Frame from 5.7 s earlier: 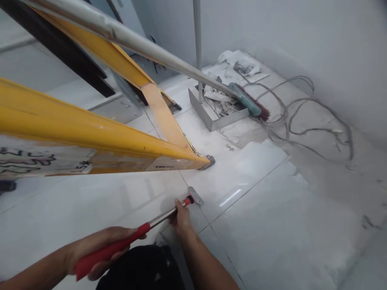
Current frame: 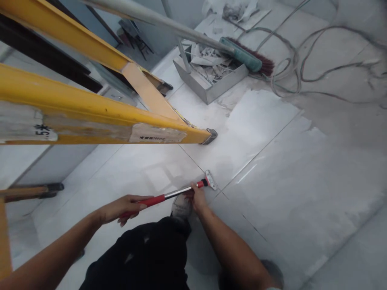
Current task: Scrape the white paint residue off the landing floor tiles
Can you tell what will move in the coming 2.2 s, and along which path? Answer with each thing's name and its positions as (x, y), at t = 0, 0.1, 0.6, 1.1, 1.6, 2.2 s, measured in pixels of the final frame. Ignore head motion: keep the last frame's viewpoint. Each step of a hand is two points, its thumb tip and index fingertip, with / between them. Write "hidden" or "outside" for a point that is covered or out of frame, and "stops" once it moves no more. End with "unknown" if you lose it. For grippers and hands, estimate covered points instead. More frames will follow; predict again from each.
red-handled floor scraper: (164, 197) (170, 194) (168, 186) (170, 183) (166, 187) (216, 171)
left hand: (147, 207)/(154, 202) (154, 198)/(161, 195) (153, 187)/(159, 184) (154, 184)/(160, 183) (150, 190)/(157, 187) (198, 176)/(201, 172)
right hand: (192, 184)/(189, 190) (199, 180)/(195, 186) (196, 178)/(191, 183) unknown

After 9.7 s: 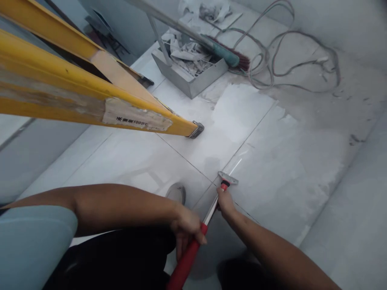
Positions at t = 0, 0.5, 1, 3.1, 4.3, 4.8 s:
red-handled floor scraper: (204, 226) (203, 218) (206, 209) (235, 209) (304, 171) (310, 136)
left hand: (206, 244)/(196, 249) (202, 240)/(190, 245) (207, 224)/(197, 227) (247, 201)/(243, 217) (317, 176)/(321, 190) (328, 135)/(335, 141)

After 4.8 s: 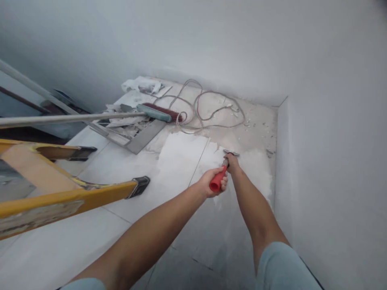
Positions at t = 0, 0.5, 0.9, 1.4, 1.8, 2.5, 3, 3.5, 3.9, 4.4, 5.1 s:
red-handled floor scraper: (223, 170) (223, 180) (205, 221) (224, 236) (223, 241) (246, 179) (209, 236) outside outside outside (236, 270)
left hand: (225, 170)/(227, 176) (222, 185)/(226, 192) (198, 245)/(205, 260) (216, 241)/(222, 269) (218, 249)/(225, 280) (244, 181)/(252, 191) (206, 261)/(201, 266) outside outside outside outside/(243, 267)
right hand: (224, 157)/(228, 157) (224, 167)/(226, 169) (220, 191)/(219, 191) (223, 209)/(224, 209) (222, 212)/(224, 214) (243, 166)/(244, 164) (220, 211)/(218, 217) (220, 273)/(221, 275) (239, 263)/(239, 261) (238, 248)/(238, 246) (234, 231)/(234, 229)

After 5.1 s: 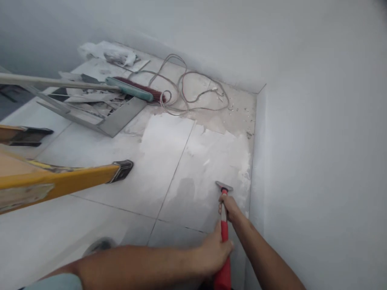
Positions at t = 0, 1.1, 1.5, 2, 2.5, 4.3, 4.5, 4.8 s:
red-handled floor scraper: (224, 222) outside outside outside outside (226, 261) (236, 223) (235, 235)
left hand: (231, 233)/(230, 218) (216, 203)/(215, 196) (217, 209)/(215, 202) (218, 216)/(216, 208) (215, 207)/(214, 202) (207, 215)/(206, 212) (208, 216)/(208, 213) (206, 210)/(206, 208)
right hand: (220, 197)/(221, 196) (240, 271)/(244, 263) (243, 280)/(245, 270) (244, 266)/(246, 256) (244, 243)/(246, 238) (240, 225)/(239, 233) (244, 192)/(245, 198) (245, 204)/(244, 208)

